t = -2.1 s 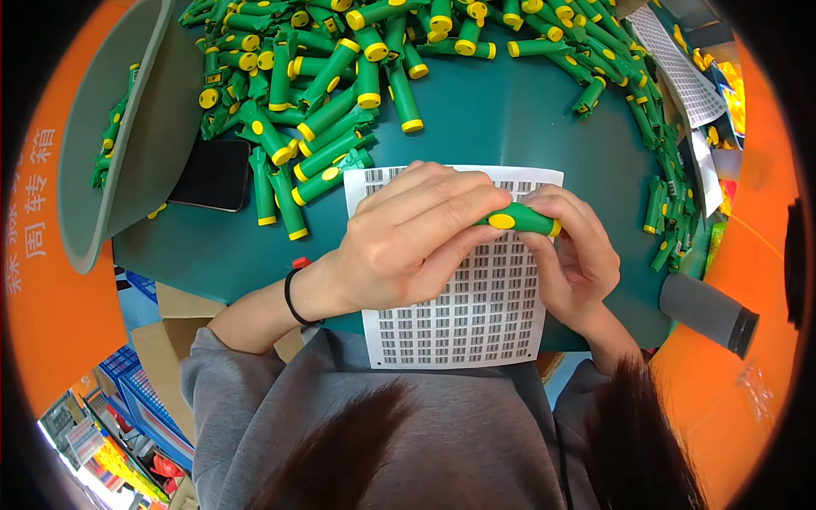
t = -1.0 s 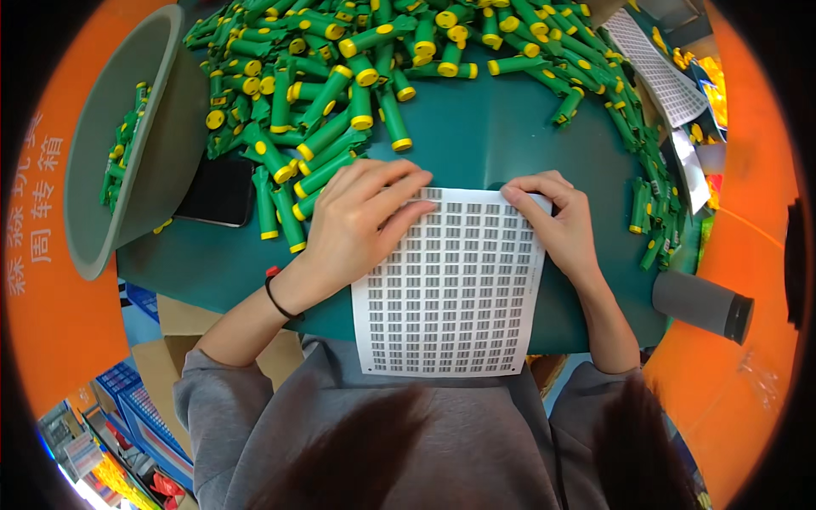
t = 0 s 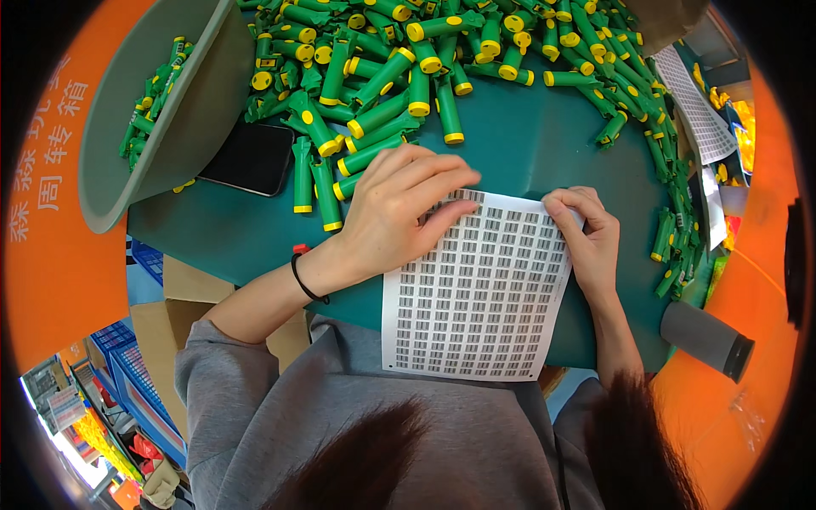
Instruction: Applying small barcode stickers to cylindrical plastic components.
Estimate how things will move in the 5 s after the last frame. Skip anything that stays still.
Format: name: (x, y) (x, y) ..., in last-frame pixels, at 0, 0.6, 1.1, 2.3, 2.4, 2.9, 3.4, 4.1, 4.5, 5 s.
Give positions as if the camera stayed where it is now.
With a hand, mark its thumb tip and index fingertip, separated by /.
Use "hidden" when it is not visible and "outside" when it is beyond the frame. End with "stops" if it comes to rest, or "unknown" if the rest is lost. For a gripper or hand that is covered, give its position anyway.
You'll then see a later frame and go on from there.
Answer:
green cylinder with yellow cap: hidden hidden hidden hidden hidden hidden hidden (524, 216) (517, 232) (511, 242)
heap of green and yellow cylinders: (433, 57) (433, 57) (433, 57) (445, 37) (461, 26) (466, 45) (444, 99) stops
left hand: (463, 205)/(468, 186) (460, 203)/(462, 192) (466, 225)/(472, 203) (464, 230)/(479, 177) (459, 226)/(474, 172) (463, 221)/(482, 165) unknown
right hand: (547, 208)/(546, 204) (547, 207)/(546, 204) (614, 48)/(609, 29) outside outside (587, 58)/(611, 56) (657, 141)/(673, 145) (553, 228)/(546, 193) (540, 254)/(545, 215) (531, 260)/(538, 222)

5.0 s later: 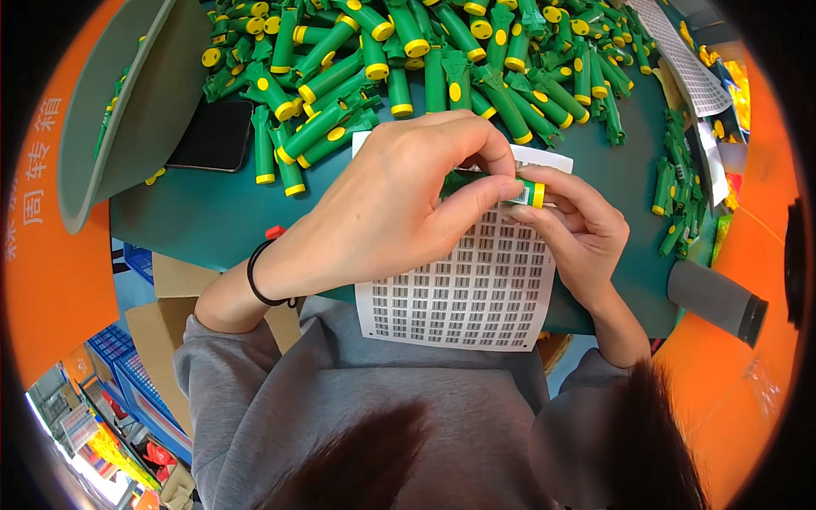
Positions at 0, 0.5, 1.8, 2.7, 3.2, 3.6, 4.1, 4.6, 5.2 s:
green cylinder with yellow cap: hidden hidden hidden (502, 156) (490, 183) (491, 183) (218, 17) hidden hidden
left hand: (495, 189)/(492, 178) (502, 194)/(487, 183) (411, 173)/(420, 160) (456, 162)/(455, 148) (494, 183)/(488, 168) (499, 183)/(490, 169) (221, 63)/(219, 54) (398, 181)/(406, 160) (411, 185)/(412, 170)
right hand: (518, 210)/(522, 167) (517, 221)/(520, 173) (475, 161)/(475, 153) (535, 185)/(544, 156) (516, 210)/(525, 167) (518, 209)/(524, 168) (512, 179)/(519, 141) (495, 181)/(498, 173) (540, 125)/(551, 99)

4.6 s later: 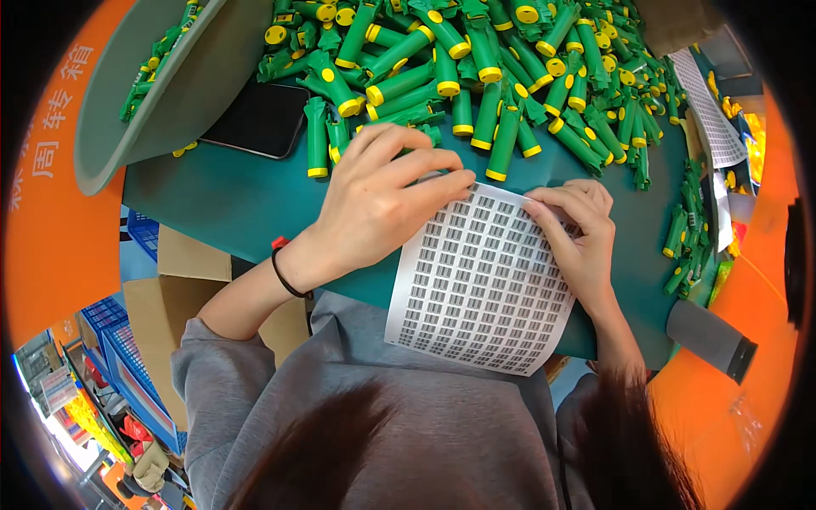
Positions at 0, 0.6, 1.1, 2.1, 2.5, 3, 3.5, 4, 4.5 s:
barcode sticker sheet: (482, 278) (495, 275) (498, 280) (498, 280) (498, 280) (484, 271) (484, 279) (496, 275) (499, 286)
green cylinder with yellow cap: (576, 145) (577, 145) (570, 209) (543, 212) (539, 212) hidden hidden hidden hidden
green cylinder with yellow cap: hidden hidden hidden hidden hidden hidden (605, 135) (606, 133) (562, 204)
left hand: (445, 197)/(457, 179) (458, 203)/(466, 191) (542, 232)/(540, 109) (541, 213)/(540, 200) (551, 215)/(539, 206) (326, 64)/(316, 35) (419, 201)/(441, 180) (431, 195)/(438, 180) (557, 215)/(557, 199)
right hand: (531, 210)/(535, 203) (577, 163)/(591, 140) (566, 220)/(569, 170) (550, 234)/(561, 195) (551, 237)/(560, 196) (534, 208)/(538, 194) (532, 205)/(533, 201) (615, 162)/(625, 140) (576, 224)/(592, 188)

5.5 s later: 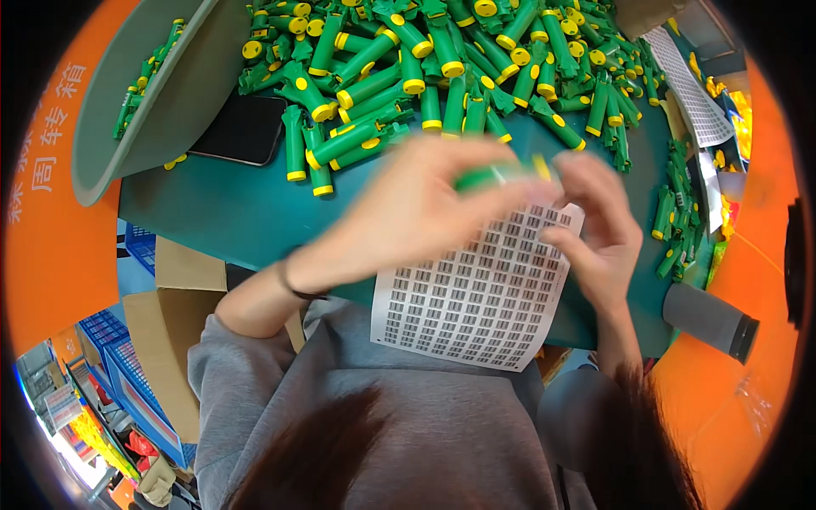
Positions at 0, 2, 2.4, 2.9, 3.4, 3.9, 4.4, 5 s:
barcode sticker sheet: (474, 274) (467, 267) (471, 271) (449, 262) (460, 274) (465, 277) (454, 273) (456, 269)
left hand: (510, 172)/(510, 166) (393, 228)/(401, 192) (410, 245)/(419, 185) (392, 173)/(414, 140) (413, 240)/(422, 192) (412, 233)/(415, 198) (429, 216)/(431, 206) (447, 196)/(444, 193)
right hand: (547, 224)/(566, 169) (574, 242)/(577, 233) (558, 253)/(557, 239) (546, 253)/(547, 243) (549, 242)/(552, 233) (549, 237)/(552, 231) (533, 238)/(532, 225) (546, 221)/(539, 213)

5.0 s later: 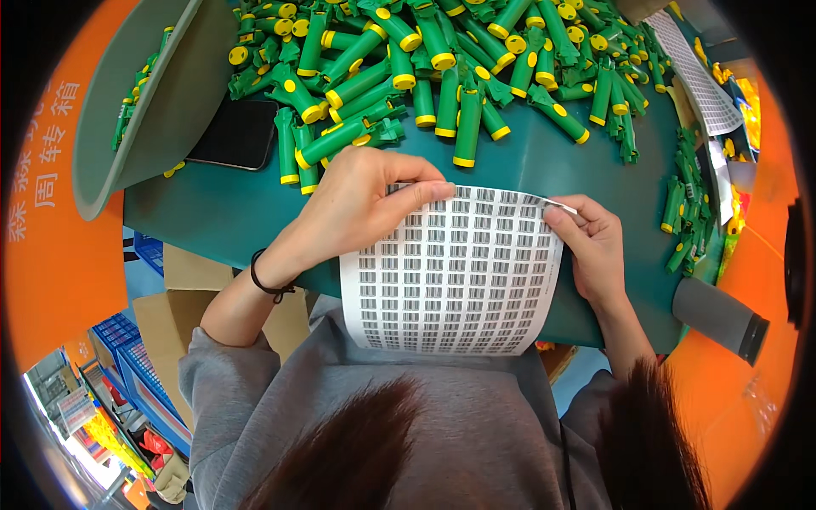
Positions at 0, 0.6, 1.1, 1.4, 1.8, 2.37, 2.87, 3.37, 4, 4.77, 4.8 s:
green cylinder with yellow cap: (561, 119) (561, 119) (561, 119) (579, 128) (575, 163) (529, 195) (532, 199) outside hidden hidden hidden
green cylinder with yellow cap: (600, 96) (600, 96) (600, 96) (600, 96) (600, 96) (600, 96) (600, 96) (600, 96) (600, 96) (545, 179) (541, 182)
left hand: (441, 192)/(439, 189) (506, 201)/(514, 184) (502, 200)/(505, 182) (504, 211)/(503, 193) (507, 209)/(510, 198) (527, 196)/(526, 179) (532, 200)/(525, 184) (322, 75)/(334, 54) (522, 210)/(528, 197) (528, 183)/(530, 166) (530, 185)/(530, 168)
right hand: (547, 214)/(540, 205) (546, 210)/(538, 207) (573, 147)/(584, 118) (601, 151)/(601, 123) (599, 180)/(595, 144) (551, 223)/(557, 181) (549, 226)/(553, 185) (564, 210)/(578, 166) (550, 214)/(547, 211) (559, 199)/(569, 163) (558, 204)/(570, 165)

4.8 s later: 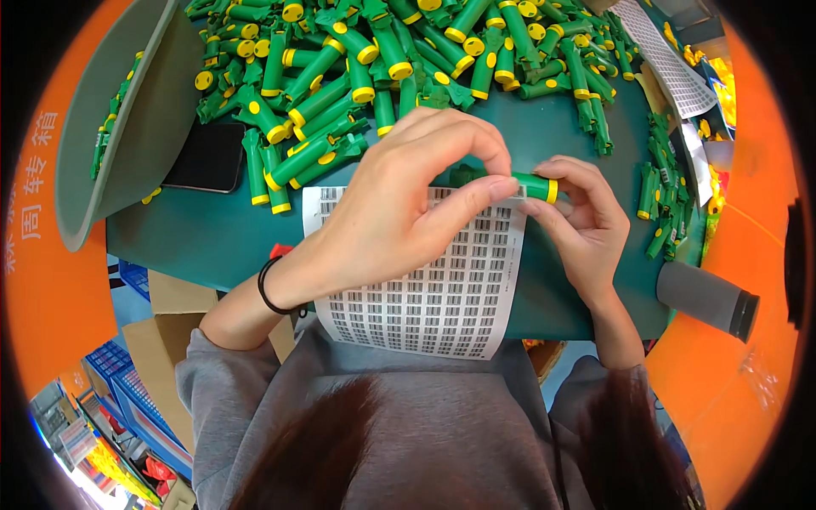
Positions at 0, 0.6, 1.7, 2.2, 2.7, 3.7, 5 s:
green cylinder with yellow cap: (507, 182) (505, 198) (530, 263) hidden hidden hidden hidden
green cylinder with yellow cap: (454, 122) (454, 122) (454, 122) (454, 122) (454, 122) (487, 183) (484, 212)
left hand: (494, 187)/(493, 171) (508, 197)/(505, 184) (504, 272)/(519, 253) (424, 207)/(438, 173) (448, 213)/(456, 198) (473, 176)/(468, 135) (508, 194)/(500, 196)
right hand: (527, 203)/(536, 163) (526, 222)/(536, 179) (595, 234)/(478, 156) (514, 203)/(512, 203) (513, 190)/(513, 191) (522, 209)/(529, 166) (514, 230)/(528, 173)

